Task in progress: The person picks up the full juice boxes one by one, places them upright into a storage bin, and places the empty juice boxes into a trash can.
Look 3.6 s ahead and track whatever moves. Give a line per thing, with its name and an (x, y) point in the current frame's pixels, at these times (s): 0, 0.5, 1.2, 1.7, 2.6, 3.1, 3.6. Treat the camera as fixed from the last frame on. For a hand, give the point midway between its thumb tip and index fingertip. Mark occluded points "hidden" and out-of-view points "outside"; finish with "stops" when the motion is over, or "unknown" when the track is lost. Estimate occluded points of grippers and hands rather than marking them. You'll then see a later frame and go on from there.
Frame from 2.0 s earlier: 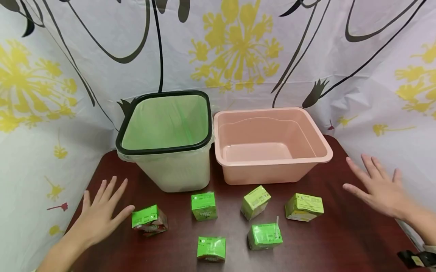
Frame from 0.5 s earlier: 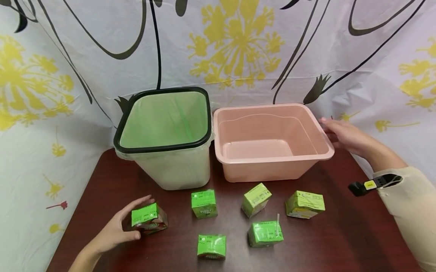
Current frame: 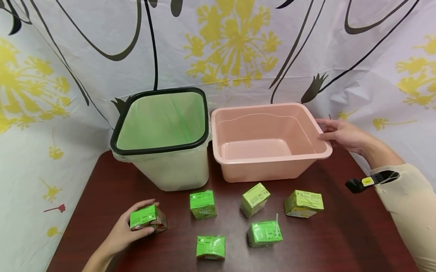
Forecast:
red and green juice box: (148, 219) (148, 220) (140, 211) (159, 197) (255, 131) (282, 99) (283, 92)
left hand: (157, 214) (158, 217) (152, 207) (173, 192) (269, 122) (293, 89) (292, 81)

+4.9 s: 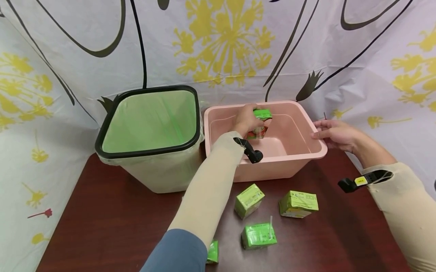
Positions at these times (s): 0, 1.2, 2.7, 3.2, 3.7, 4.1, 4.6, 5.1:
red and green juice box: (260, 124) (260, 135) (254, 137) stops
left hand: (267, 116) (263, 131) (284, 141) (260, 165) (220, 180) (190, 190) (184, 197) (198, 196)

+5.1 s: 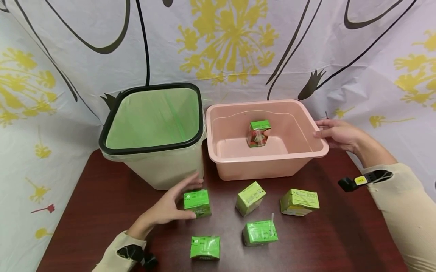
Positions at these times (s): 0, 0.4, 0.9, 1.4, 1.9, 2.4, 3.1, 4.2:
green juice box: (198, 204) (198, 203) (198, 205) (199, 198) (217, 190) (250, 155) (277, 108) (249, 116)
left hand: (201, 194) (209, 198) (212, 200) (213, 192) (232, 181) (266, 141) (292, 94) (257, 107)

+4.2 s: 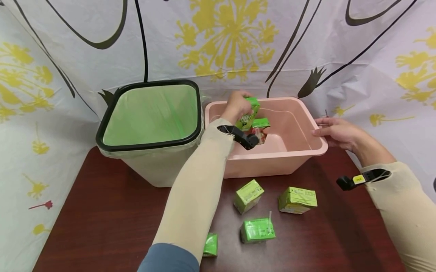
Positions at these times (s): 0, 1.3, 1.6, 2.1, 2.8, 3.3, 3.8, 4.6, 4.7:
green juice box: (248, 114) (242, 129) (243, 130) (242, 131) (241, 131) (241, 132) (235, 134) stops
left hand: (257, 105) (248, 126) (248, 126) (247, 128) (243, 129) (246, 131) (257, 116) (280, 125) (278, 131)

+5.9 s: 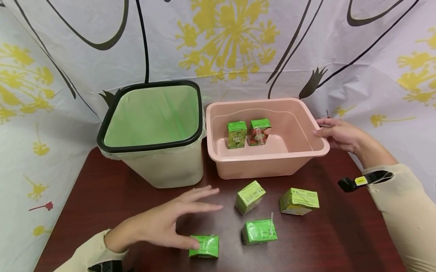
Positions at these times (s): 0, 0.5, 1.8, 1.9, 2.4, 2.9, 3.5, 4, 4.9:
red and green juice box: (204, 247) (204, 247) (207, 247) (208, 247) (204, 241) (206, 226) (222, 198) (251, 172) (275, 120)
left hand: (215, 227) (212, 238) (223, 246) (224, 245) (220, 236) (221, 215) (238, 184) (269, 154) (296, 104)

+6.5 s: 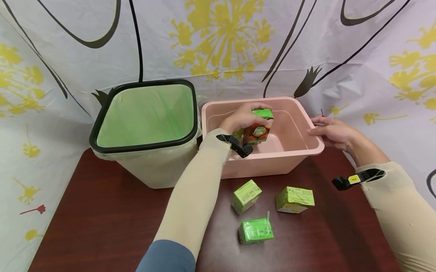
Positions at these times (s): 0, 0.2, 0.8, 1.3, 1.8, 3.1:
red and green juice box: (259, 126) (257, 130) (257, 136) (257, 140) stops
left hand: (275, 115) (272, 121) (271, 128) (268, 132) (268, 136) (277, 126)

